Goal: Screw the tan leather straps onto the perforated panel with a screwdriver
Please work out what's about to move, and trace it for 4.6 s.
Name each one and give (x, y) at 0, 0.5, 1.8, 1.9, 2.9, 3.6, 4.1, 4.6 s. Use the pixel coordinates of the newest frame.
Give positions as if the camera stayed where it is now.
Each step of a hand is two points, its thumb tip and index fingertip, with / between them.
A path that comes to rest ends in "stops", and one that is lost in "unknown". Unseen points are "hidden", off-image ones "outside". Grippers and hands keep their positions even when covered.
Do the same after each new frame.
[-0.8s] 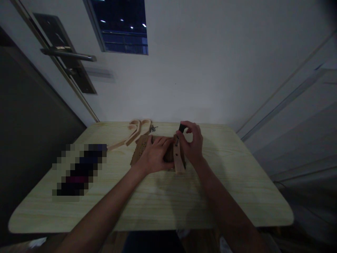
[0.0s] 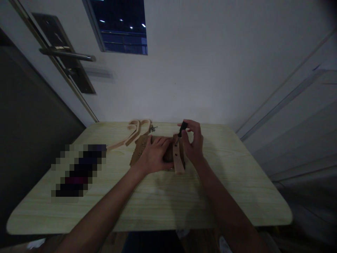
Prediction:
right hand: (183, 131)/(184, 121) (179, 132)/(180, 123) (176, 134)/(179, 120) (176, 135)/(179, 120) (179, 133)/(178, 121) (173, 135)/(176, 127) (177, 136)/(180, 120) (176, 134)/(179, 120)

